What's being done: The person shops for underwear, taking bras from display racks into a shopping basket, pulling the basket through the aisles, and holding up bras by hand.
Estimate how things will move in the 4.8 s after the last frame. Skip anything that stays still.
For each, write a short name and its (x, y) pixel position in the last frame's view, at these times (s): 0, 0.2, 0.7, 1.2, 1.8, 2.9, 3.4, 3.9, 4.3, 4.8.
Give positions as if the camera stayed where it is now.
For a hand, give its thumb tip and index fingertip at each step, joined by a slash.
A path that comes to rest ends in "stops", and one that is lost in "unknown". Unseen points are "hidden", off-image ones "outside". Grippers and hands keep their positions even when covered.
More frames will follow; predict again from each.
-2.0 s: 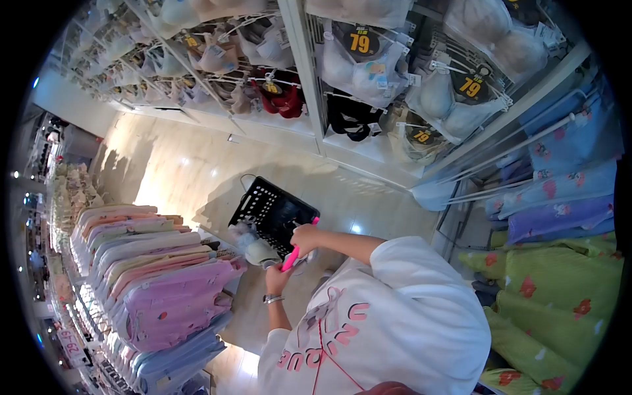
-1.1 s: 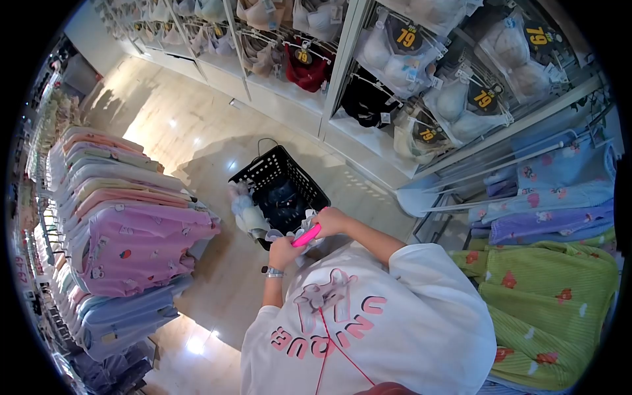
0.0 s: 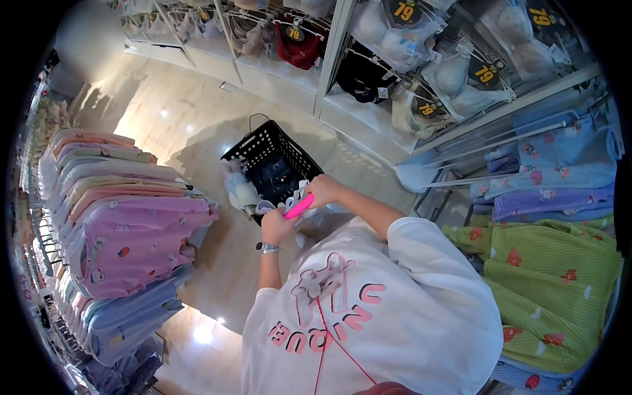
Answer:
black shopping basket with pink handle: (273, 170) (268, 166) (252, 147) (225, 111) (184, 89) (139, 70) (130, 59) (113, 62) (105, 61) (100, 55)
pale lavender bra: (292, 199) (288, 196) (273, 174) (241, 138) (196, 107) (153, 69) (138, 63) (122, 60) (113, 59) (104, 57)
left hand: (300, 215)/(286, 219) (294, 212)/(281, 214) (278, 189)/(266, 192) (246, 147)/(237, 154) (200, 113)/(194, 121) (154, 72)/(149, 81) (139, 64)/(135, 73) (121, 61)/(118, 69) (113, 59)/(109, 66) (104, 58)/(101, 64)
right hand: (310, 208)/(315, 197) (305, 206)/(311, 194) (290, 183)/(296, 172) (256, 138)/(259, 130) (208, 105)/(213, 98) (160, 67)/(164, 63) (142, 61)/(146, 57) (127, 59)/(129, 56) (116, 57)/(119, 54) (106, 55)/(108, 53)

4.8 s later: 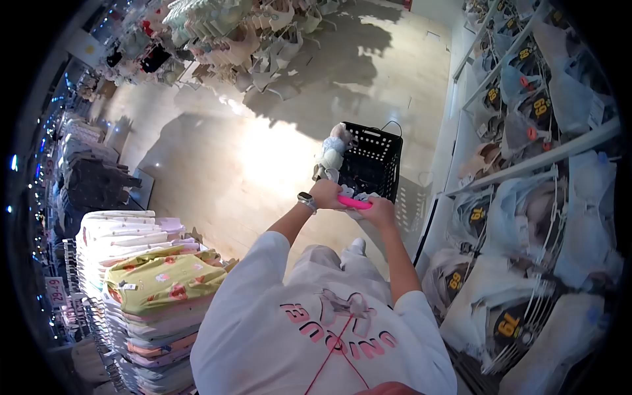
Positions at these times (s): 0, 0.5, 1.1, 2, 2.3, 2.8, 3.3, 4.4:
black shopping basket with pink handle: (368, 163) (378, 119) (392, 77) (402, 38) (402, 30) (402, 21) stops
pale lavender bra: (354, 196) (374, 118) (390, 54) (406, 12) (409, 4) outside stops
left hand: (347, 209)/(334, 198) (368, 129)/(356, 122) (386, 60)/(377, 56) (404, 14)/(395, 13) (406, 6)/(398, 5) outside outside outside
right hand: (356, 210)/(367, 206) (376, 128)/(385, 128) (394, 59)/(401, 61) (409, 14)/(414, 16) (411, 7)/(415, 9) outside/(416, 2) stops

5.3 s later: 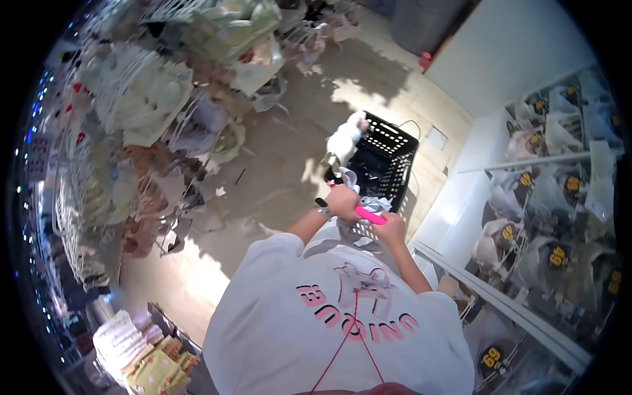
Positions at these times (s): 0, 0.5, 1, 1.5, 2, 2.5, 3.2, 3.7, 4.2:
black shopping basket with pink handle: (378, 161) (377, 164) (370, 147) stops
pale lavender bra: (370, 204) (371, 204) (379, 193) (413, 189) (407, 167) (404, 158) (402, 153) stops
pale yellow bra: (340, 146) (340, 146) (340, 146) (340, 146) (340, 146) (340, 146) (341, 155) (338, 148) (365, 118)
left hand: (360, 218)/(349, 206) (362, 216)/(351, 206) (362, 171)/(359, 176) (380, 156)/(381, 167) (387, 144)/(388, 151) (352, 123)/(343, 118) (334, 134)/(340, 145) (332, 140)/(331, 141) (357, 118)/(358, 116)
right hand: (373, 222)/(380, 220) (373, 221)/(380, 220) (422, 189)/(419, 184) (463, 202)/(460, 197) (409, 172)/(424, 172) (408, 166)/(411, 172) (404, 164)/(415, 161) (402, 165)/(415, 161) (401, 146)/(405, 150)

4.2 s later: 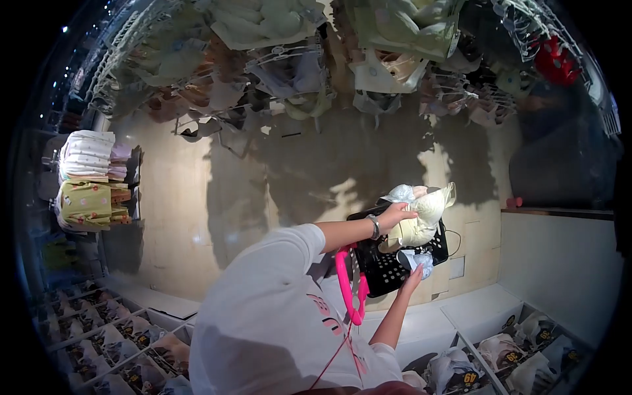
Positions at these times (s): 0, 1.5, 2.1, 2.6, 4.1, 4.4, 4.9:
pale yellow bra: (423, 214) (161, 220) (146, 214) (148, 218) (401, 143) (454, 137) (493, 141)
left hand: (415, 214)/(418, 211) (134, 246)/(128, 237) (137, 235)/(129, 231) (157, 237)/(144, 232) (362, 77)/(370, 79) (436, 87)/(446, 85) (510, 106)/(510, 105)
right hand: (422, 264)/(422, 266) (188, 196)/(186, 202) (173, 163)/(169, 165) (134, 180)/(139, 179) (464, 175)/(466, 165) (493, 183)/(494, 173) (523, 165)/(523, 164)

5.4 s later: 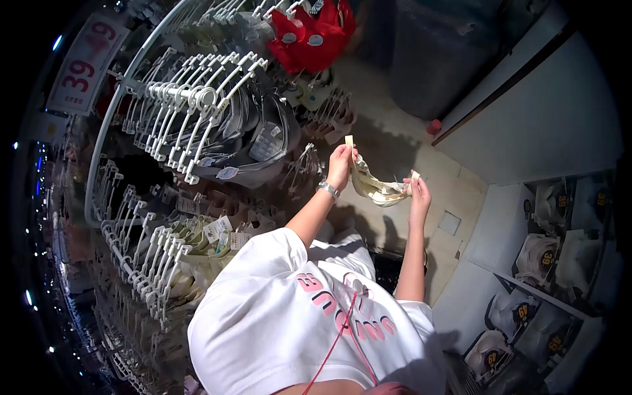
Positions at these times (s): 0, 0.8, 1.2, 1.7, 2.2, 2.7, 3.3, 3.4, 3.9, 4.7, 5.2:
pale yellow bra: (380, 190) hidden hidden (356, 61) (379, 77) (400, 118) (404, 150) (403, 152) (396, 161) (398, 164) (435, 167)
white plastic clip hanger: hidden hidden hidden hidden (357, 63) (378, 112) (378, 152) (377, 155) (374, 163) (387, 159) (418, 157)
left hand: (350, 145)/(355, 146) (319, 77)/(323, 77) (312, 72)/(316, 73) (320, 62)/(323, 62) (333, 77)/(336, 76) (366, 128)/(369, 129) (372, 175)/(374, 172) (371, 185)/(373, 182) (387, 186)/(378, 197) (397, 185)/(400, 194) (427, 184)/(429, 199)
right hand: (414, 179)/(411, 172) (350, 48)/(349, 47) (341, 37)/(339, 38) (346, 32)/(342, 38) (371, 48)/(375, 51) (386, 85)/(389, 88) (380, 117)/(388, 118) (377, 119)/(386, 118) (365, 122)/(368, 124) (386, 115)/(381, 118) (401, 122)/(400, 120)

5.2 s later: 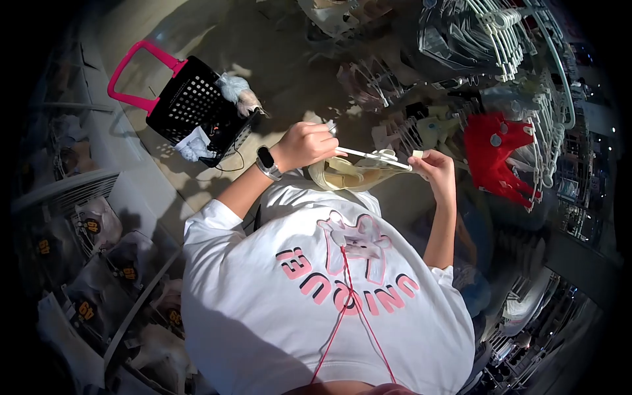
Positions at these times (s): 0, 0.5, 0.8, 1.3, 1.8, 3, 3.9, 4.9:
pale yellow bra: (354, 173) (358, 168) (354, 170) (361, 155) (384, 178) hidden hidden hidden
white plastic clip hanger: (373, 156) (376, 161) (375, 156) (377, 142) (407, 172) hidden hidden hidden
left hand: (340, 154)/(323, 149) (332, 158)/(316, 155) (338, 156)/(319, 155) (344, 150)/(331, 150) (388, 165)/(376, 159) (466, 166)/(470, 157) (313, 132)/(312, 129) (231, 83)/(220, 86)
right hand: (414, 158)/(415, 159) (435, 168)/(412, 161) (405, 171)/(405, 158) (407, 144)/(400, 143) (421, 181)/(429, 174) (461, 177)/(468, 172) (418, 171)/(429, 168) (342, 165)/(344, 165)

